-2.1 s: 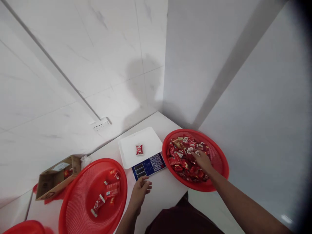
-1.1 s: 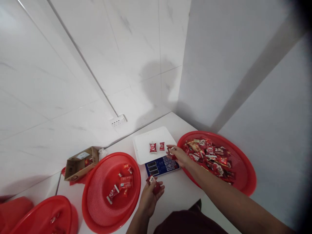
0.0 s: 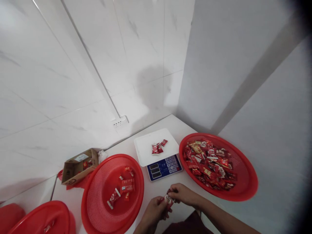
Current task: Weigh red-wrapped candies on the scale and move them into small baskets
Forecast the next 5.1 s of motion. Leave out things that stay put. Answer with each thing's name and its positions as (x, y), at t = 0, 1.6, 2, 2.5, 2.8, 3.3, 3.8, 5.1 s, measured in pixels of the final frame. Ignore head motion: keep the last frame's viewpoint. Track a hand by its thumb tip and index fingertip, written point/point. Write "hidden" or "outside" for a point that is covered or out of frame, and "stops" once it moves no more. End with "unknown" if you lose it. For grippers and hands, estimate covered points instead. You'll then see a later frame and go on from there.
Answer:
large red candy with white emblem: (169, 198) (159, 142) stops
left hand: (169, 197)/(170, 205) (150, 200)/(151, 203) (150, 196)/(150, 200) (162, 200)/(161, 202) (168, 199)/(168, 201) (175, 192)/(175, 194) (180, 183)/(179, 185) (179, 187)/(178, 189)
right hand: (167, 196)/(170, 198) (156, 150)/(156, 142) (158, 146)/(157, 138) (202, 172)/(203, 165) (202, 172)/(204, 164) (209, 169)/(210, 163) (217, 159)/(217, 160) (210, 165)/(211, 159)

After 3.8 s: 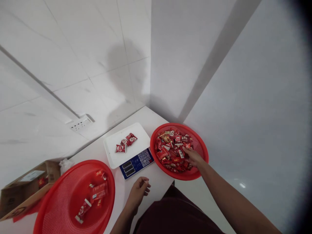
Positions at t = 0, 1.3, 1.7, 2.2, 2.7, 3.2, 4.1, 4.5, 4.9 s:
small orange and white candy: hidden hidden hidden (171, 159) (131, 150) stops
dark red candy with white emblem: hidden hidden hidden hidden (166, 166) (151, 187) (141, 204) (145, 195) (142, 183)
left hand: (148, 181)/(149, 181) (148, 184)/(148, 185) (149, 183)/(148, 184) (154, 167)/(156, 163) (131, 150)/(130, 149) (147, 189)/(150, 188) (139, 199)/(140, 203) (142, 191)/(143, 196) (140, 182)/(139, 183)
right hand: (181, 147)/(181, 148) (177, 152)/(178, 147) (182, 150)/(182, 147) (168, 161)/(166, 155) (161, 166)/(159, 162) (150, 191)/(148, 184) (140, 207)/(146, 208) (154, 182)/(156, 185) (182, 157)/(180, 154)

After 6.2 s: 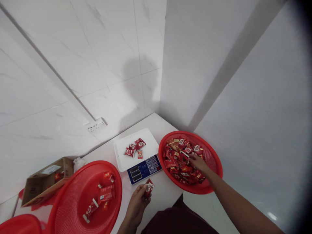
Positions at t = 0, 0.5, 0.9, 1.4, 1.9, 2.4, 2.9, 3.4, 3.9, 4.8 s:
dark red candy with white emblem: (149, 187) (151, 188) (152, 188) (154, 189) (151, 190) (151, 199) (148, 218) (142, 218) (143, 213) (144, 219)
bright orange-red candy: hidden hidden hidden hidden hidden (170, 175) (153, 197) (149, 190) (143, 150) (143, 150)
left hand: (147, 184)/(147, 186) (148, 186)/(148, 188) (150, 186)/(150, 185) (151, 186)/(151, 187) (148, 189)/(148, 191) (146, 190)/(150, 194) (150, 197)/(154, 206) (143, 196)/(148, 205) (141, 208)/(141, 207) (144, 218)/(143, 212)
right hand: (187, 158)/(186, 156) (185, 159)/(185, 160) (192, 156)/(194, 156) (189, 167)/(188, 164) unknown

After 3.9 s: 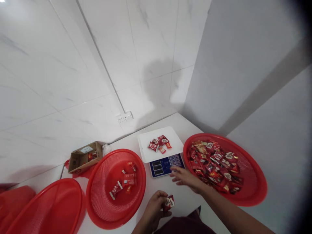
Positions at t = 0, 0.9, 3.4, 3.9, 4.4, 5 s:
red plastic basket: (52, 210) (52, 210) hidden hidden (121, 178) (121, 178)
dark red candy with white emblem: (169, 202) (171, 208) (186, 164) (185, 165) hidden hidden
left hand: (168, 197)/(167, 197) (171, 206)/(169, 201) unknown
right hand: (171, 170)/(170, 168) (170, 216)/(163, 208) (183, 165)/(183, 166) (182, 166)/(183, 168) unknown

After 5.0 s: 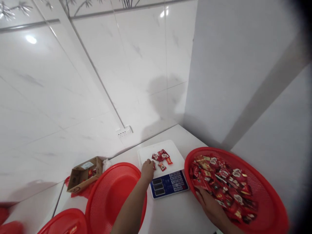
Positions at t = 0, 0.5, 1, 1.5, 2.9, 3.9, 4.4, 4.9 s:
red candy with white logo: (153, 165) (134, 194) stops
large red candy with white emblem: (164, 155) (164, 155) (164, 155) (164, 155) (155, 152) hidden hidden (120, 225)
small orange and white candy: (162, 166) (162, 166) (161, 167) hidden (132, 182) stops
bright orange-red candy: (169, 161) (169, 161) (169, 161) (169, 161) (169, 161) (161, 165) (128, 188) (126, 179)
left hand: (153, 169)/(154, 164) (143, 175)/(144, 169) (158, 169)/(161, 165) (143, 176)/(141, 170) (157, 154)/(157, 151) (162, 164)/(161, 162) (134, 188)/(128, 182) (139, 218)/(136, 204)
right hand: (197, 194)/(194, 188) (197, 194)/(194, 188) (197, 193)/(193, 188) (197, 193)/(193, 188) (197, 193)/(193, 188) (197, 193)/(194, 188) (197, 195)/(195, 190) (200, 189)/(198, 183)

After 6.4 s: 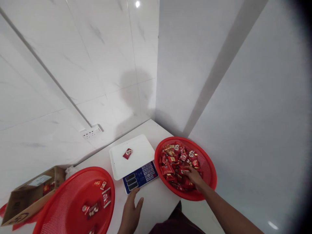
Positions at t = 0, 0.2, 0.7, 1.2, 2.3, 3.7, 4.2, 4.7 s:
square red candy with gold print: hidden hidden (171, 196) (162, 184) (134, 146) stops
long red candy with white label: hidden hidden (156, 184) (144, 182) (142, 196) (140, 151) stops
small orange-red candy: hidden hidden (146, 180) (133, 186) (129, 200) (134, 156) stops
left hand: (140, 197)/(139, 188) (145, 194)/(145, 187) (150, 176)/(153, 175) (138, 185)/(135, 182) (131, 196)/(131, 195) (139, 202)/(139, 207) (146, 197)/(146, 201) (149, 195)/(149, 198)
right hand: (184, 170)/(182, 166) (186, 164)/(184, 161) (153, 184)/(149, 175) (153, 173)/(152, 176) (140, 195)/(141, 194) (172, 169)/(170, 166) (179, 174)/(183, 165) unknown

